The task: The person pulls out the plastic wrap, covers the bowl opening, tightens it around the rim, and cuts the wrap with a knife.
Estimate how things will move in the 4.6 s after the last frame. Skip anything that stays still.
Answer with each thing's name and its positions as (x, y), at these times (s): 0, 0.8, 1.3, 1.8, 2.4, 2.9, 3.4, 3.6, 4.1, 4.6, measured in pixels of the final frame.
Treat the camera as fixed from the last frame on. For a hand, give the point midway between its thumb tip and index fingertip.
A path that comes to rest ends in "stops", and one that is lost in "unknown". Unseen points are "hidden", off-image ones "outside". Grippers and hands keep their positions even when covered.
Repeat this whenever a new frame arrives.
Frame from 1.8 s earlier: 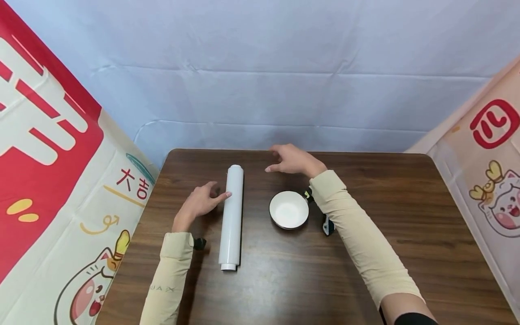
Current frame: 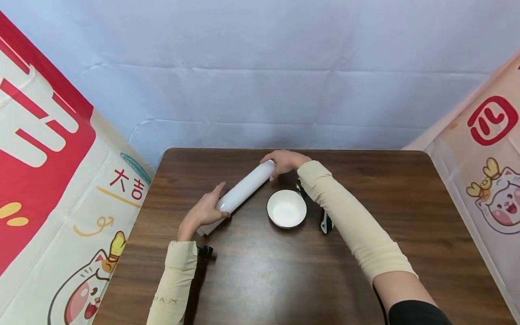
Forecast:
white roll of plastic wrap: (239, 194) (246, 192) (273, 177) (281, 173) (291, 172) (288, 175) stops
black and silver utility knife: (326, 218) (326, 218) (326, 218) (326, 218) (329, 210) (362, 217) (372, 219) (373, 218) (377, 217) (377, 217)
left hand: (234, 197) (228, 206) (249, 180) (257, 173) (267, 170) (262, 170) (259, 168) (259, 170) stops
right hand: (271, 171) (285, 175) (313, 173) (330, 181) (334, 208) (366, 217) (364, 204) (337, 185) (331, 178) (333, 177)

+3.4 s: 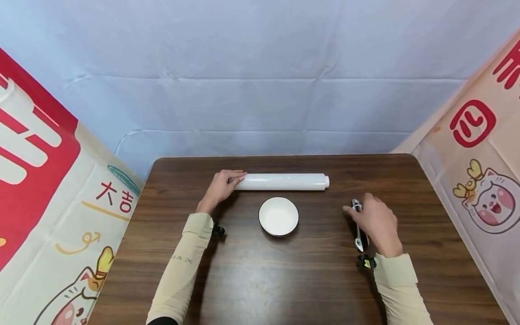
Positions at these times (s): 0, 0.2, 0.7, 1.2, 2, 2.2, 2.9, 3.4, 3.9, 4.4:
left hand: (250, 175) (251, 177) (250, 181) (250, 181) (254, 184) (254, 184) (274, 179) (272, 174) (262, 178) (263, 175)
right hand: (355, 208) (328, 189) (322, 183) (324, 182) (325, 175) (318, 174) (310, 170) stops

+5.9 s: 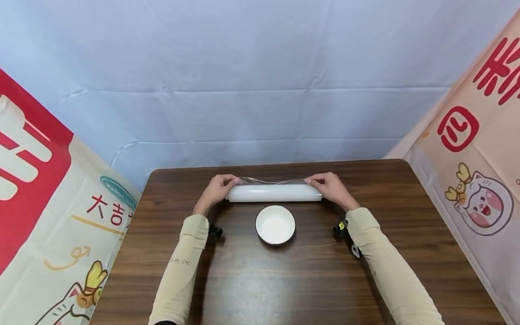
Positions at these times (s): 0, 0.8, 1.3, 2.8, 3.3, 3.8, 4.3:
white roll of plastic wrap: (275, 192) (275, 194) (275, 194) (273, 187) stops
left hand: (246, 182) (247, 180) (247, 179) (242, 156) (242, 147) (239, 139) (237, 131)
right hand: (311, 181) (313, 184) (310, 178) (310, 156) (312, 150) (311, 139) (311, 131)

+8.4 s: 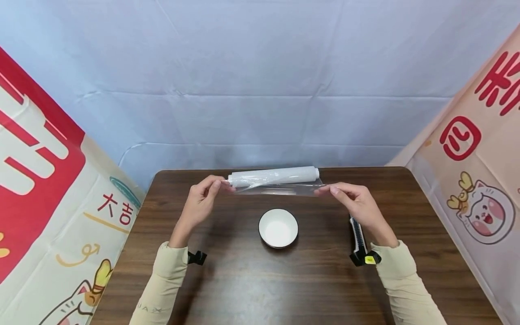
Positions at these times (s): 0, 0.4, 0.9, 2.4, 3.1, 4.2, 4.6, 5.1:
left hand: (232, 183) (231, 199) (235, 220) (251, 255) (244, 239) (244, 198) (255, 215) (265, 226)
right hand: (331, 190) (331, 208) (336, 226) (322, 250) (326, 239) (292, 241) (301, 225) (296, 225)

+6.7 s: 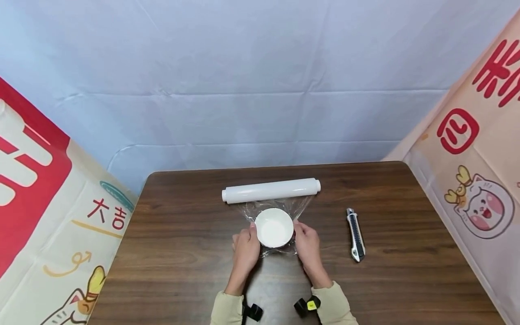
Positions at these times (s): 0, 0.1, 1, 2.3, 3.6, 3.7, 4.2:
left hand: (261, 229) (263, 229) (264, 233) (264, 230) (262, 223) (265, 227) (261, 241)
right hand: (298, 225) (297, 225) (296, 230) (295, 224) (297, 219) (296, 220) (299, 243)

